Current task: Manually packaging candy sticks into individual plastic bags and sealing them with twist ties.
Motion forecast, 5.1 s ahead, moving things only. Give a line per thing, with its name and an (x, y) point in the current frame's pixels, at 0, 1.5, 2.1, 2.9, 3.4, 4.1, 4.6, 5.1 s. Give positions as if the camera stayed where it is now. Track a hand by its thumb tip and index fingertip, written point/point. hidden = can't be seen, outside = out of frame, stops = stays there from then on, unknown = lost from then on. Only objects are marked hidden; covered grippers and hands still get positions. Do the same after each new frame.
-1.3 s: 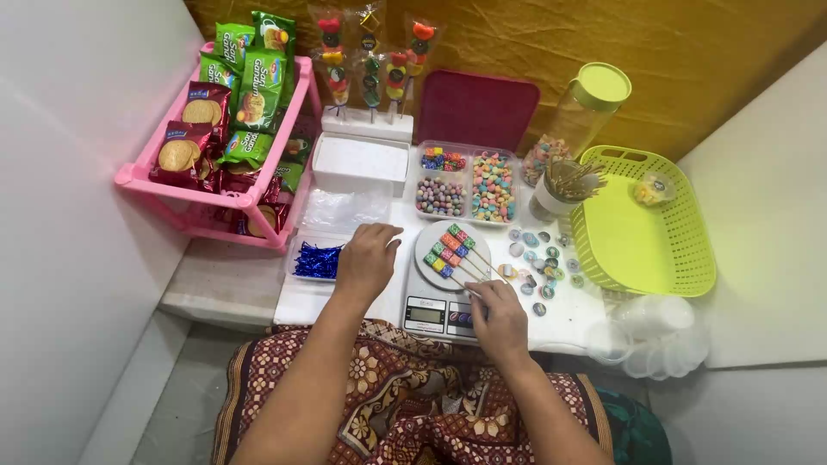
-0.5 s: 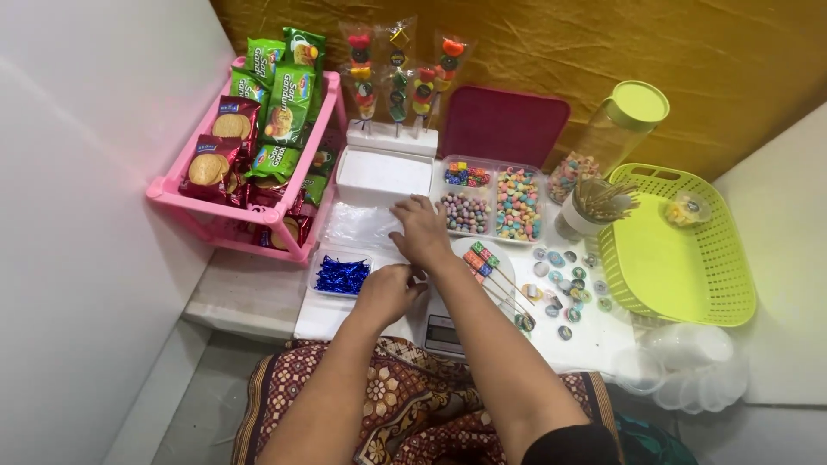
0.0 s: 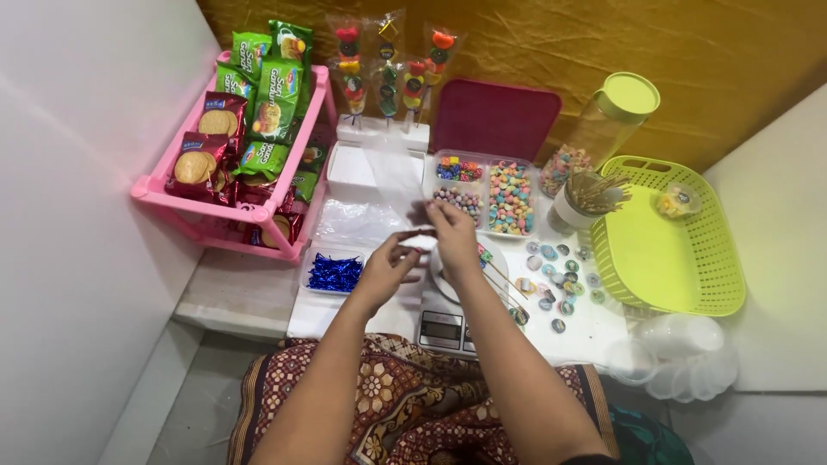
clear plastic bag: (401, 187) (471, 287) (465, 282) (464, 286) (465, 286) (454, 291) (420, 275) (412, 272)
left hand: (417, 250)/(416, 232) (453, 292)/(447, 260) (453, 291)/(448, 269) (450, 287)/(446, 272) (451, 287)/(447, 275) (434, 268)/(448, 255) (398, 255)/(408, 256) (390, 254)/(400, 253)
right hand: (430, 206)/(420, 204) (494, 306)/(499, 297) (487, 308)/(498, 305) (489, 307)/(498, 294) (489, 308)/(489, 287) (482, 306)/(469, 298) (504, 303)/(503, 300) (503, 315)/(501, 310)

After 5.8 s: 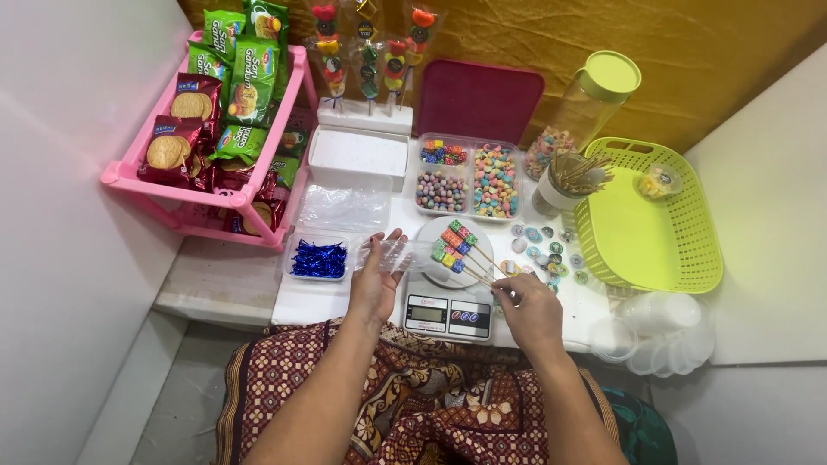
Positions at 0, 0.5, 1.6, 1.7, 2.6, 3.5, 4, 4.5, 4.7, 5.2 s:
stick with green, yellow and blue candy cubes: (456, 266) (440, 278) (423, 269) (422, 270) (453, 271) (446, 275) stops
clear plastic bag: (401, 256) (435, 277) (434, 275) (435, 276) (456, 278) (449, 286) stops
blue twist tie: hidden hidden hidden hidden hidden hidden (327, 253) (324, 238) (334, 227) (438, 264)
left hand: (372, 239)/(381, 237) (420, 253)/(429, 241) (440, 274)/(438, 238) (440, 275)/(439, 240) (451, 290)/(447, 276) (319, 261)/(322, 248) (324, 260)/(326, 256) (315, 252)/(323, 238) (328, 241)/(334, 228) (430, 281)/(429, 243)
right hand: (496, 294)/(495, 289) (481, 297)/(481, 294) (480, 289)/(478, 284) (477, 290)/(476, 285) (471, 291)/(474, 275) (478, 279)/(476, 268) (478, 280)/(473, 271) (479, 281)/(472, 272) (483, 280)/(475, 270) (463, 283)/(460, 275)

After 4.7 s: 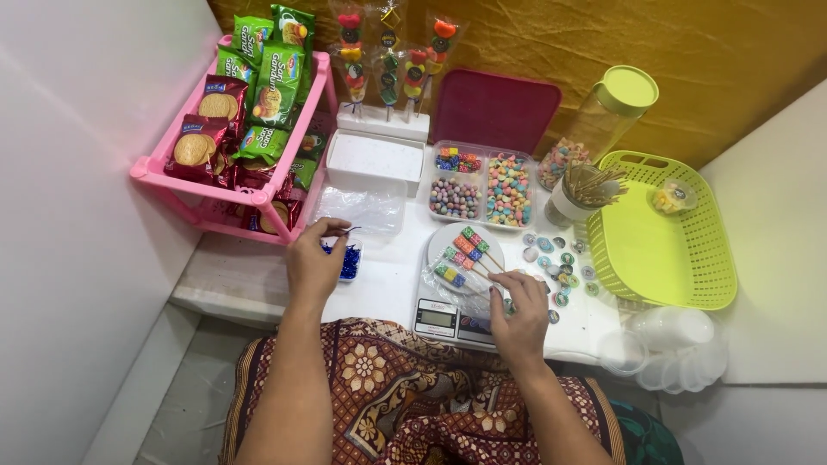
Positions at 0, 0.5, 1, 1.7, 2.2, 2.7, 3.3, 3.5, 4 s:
stick with green, yellow and blue candy cubes: (457, 280) (457, 280) (457, 280) (457, 280) (457, 280) (457, 280) (457, 280) (460, 285) (488, 274)
clear plastic bag: (459, 287) (459, 287) (459, 287) (459, 287) (459, 287) (459, 287) (459, 287) (468, 290) (495, 279)
blue twist tie: (349, 229) (450, 268) (471, 298) (481, 296) (485, 291) (474, 294) (442, 254) stops
left hand: (343, 243)/(349, 230) (442, 285)/(442, 247) (463, 306)/(466, 267) (461, 316)/(470, 280) (463, 298)/(465, 294) (457, 292)/(461, 294) (424, 264)/(428, 259) (425, 264)/(427, 258) (432, 262)/(434, 257)
right hand: (495, 286)/(487, 276) (475, 288)/(472, 280) (480, 290)/(479, 285) (491, 287)/(487, 286) (501, 283)/(496, 281) (530, 280)/(520, 273) (488, 307)/(490, 288) (489, 313)/(484, 294) (515, 302)/(512, 281)

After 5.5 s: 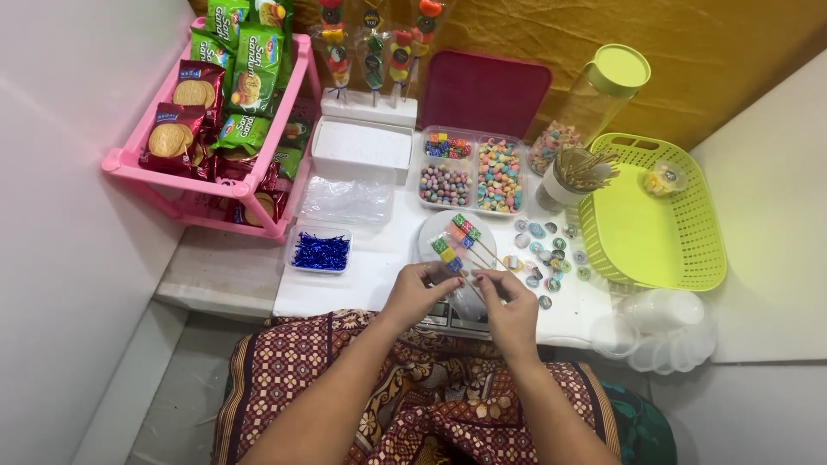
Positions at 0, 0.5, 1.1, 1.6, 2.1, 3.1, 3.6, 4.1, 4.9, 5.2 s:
stick with green, yellow and blue candy cubes: (455, 264) (434, 244) (422, 244) (453, 266) (453, 263) (472, 262) (454, 272) (453, 266) (485, 256) (464, 266)
clear plastic bag: (457, 271) (442, 255) (431, 253) (457, 273) (453, 266) (470, 261) (451, 271) (451, 264) (482, 254) (461, 265)
blue twist tie: (461, 276) (444, 259) (436, 258) (465, 280) (462, 278) (470, 287) hidden hidden (435, 255) (433, 256)
left hand: (459, 284)/(455, 280) (444, 264)/(439, 262) (440, 261)/(433, 257) (469, 282)/(461, 283) (466, 280)/(457, 275) (467, 290)/(468, 281) (461, 290)/(450, 283) (460, 283)/(450, 278) (421, 256)/(424, 244) (430, 265)/(429, 254)
right hand: (479, 278)/(473, 274) (500, 273)/(494, 264) (475, 288)/(473, 280) (482, 278)/(477, 271) (468, 281)/(464, 275) (489, 277)/(482, 276) (474, 281)/(466, 277) (476, 282)/(467, 271) (506, 268)/(496, 264) (486, 274)/(475, 273)

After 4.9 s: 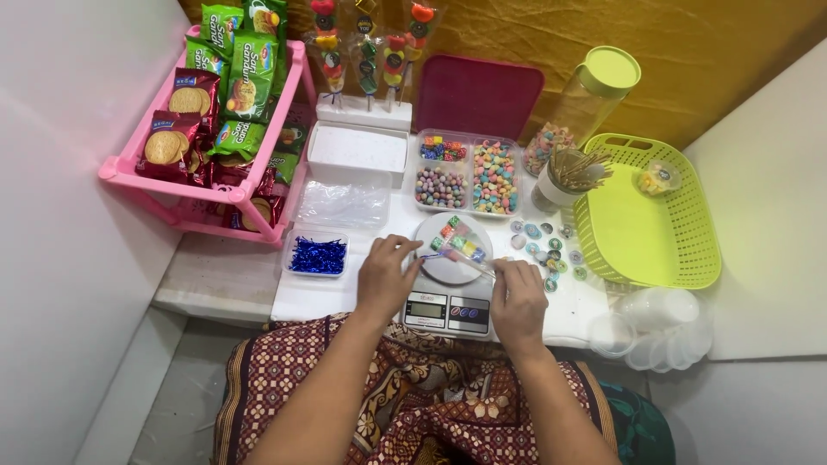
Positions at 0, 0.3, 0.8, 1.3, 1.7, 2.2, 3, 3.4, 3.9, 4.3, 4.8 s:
stick with green, yellow and blue candy cubes: (478, 256) (457, 267) (449, 271) (453, 266) (455, 264) (451, 266) (444, 270) (439, 272) (445, 272) (438, 280) (452, 269)
clear plastic bag: (474, 254) (453, 265) (444, 268) (448, 265) (449, 262) (446, 263) (437, 267) (432, 270) (437, 269) (429, 278) (444, 268)
blue twist tie: (430, 256) (428, 257) (454, 280) (462, 279) (465, 279) (461, 280) (458, 277) (453, 276) (458, 278) (452, 285) (464, 280)
left hand: (416, 257)/(419, 245) (425, 266)/(424, 256) (443, 287)/(444, 284) (457, 290)/(452, 281) (461, 291)/(463, 284) (460, 293)/(453, 283) (463, 283)/(454, 278) (457, 282)/(454, 278) (459, 293)/(456, 258) (457, 290)/(454, 277) (460, 292)/(458, 284)
right hand: (500, 268)/(490, 264) (480, 274)/(470, 273) (473, 279)/(468, 268) (477, 276)/(469, 273) (478, 276)/(469, 276) (472, 281)/(465, 280) (467, 283)/(459, 282) (464, 283)/(450, 279) (467, 281)/(457, 272) (458, 288)/(450, 283) (481, 280)/(467, 277)

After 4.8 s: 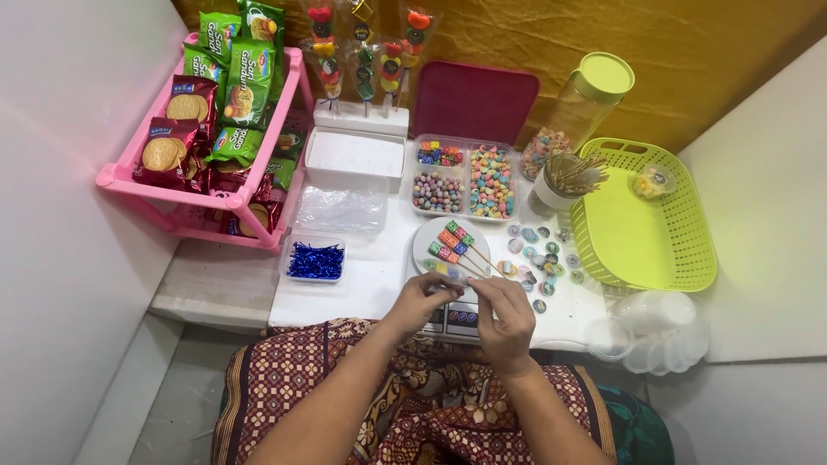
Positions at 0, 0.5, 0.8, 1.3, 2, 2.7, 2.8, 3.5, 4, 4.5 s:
left hand: (460, 295)/(458, 288) (457, 287)/(459, 277) (447, 272)/(447, 271) (451, 280)/(452, 277) (453, 286)/(454, 281) (451, 279)/(452, 283) (448, 276)/(449, 281) (448, 283)/(451, 264) (456, 289)/(448, 268) (451, 289)/(448, 272)
right hand: (480, 283)/(467, 280) (481, 280)/(468, 280) (476, 282)/(467, 280) (474, 283)/(471, 282) (477, 284)/(472, 282) (476, 282)/(471, 283) (469, 285)/(463, 286) (477, 286)/(469, 283) (469, 290)/(460, 288) (461, 290)/(454, 287)

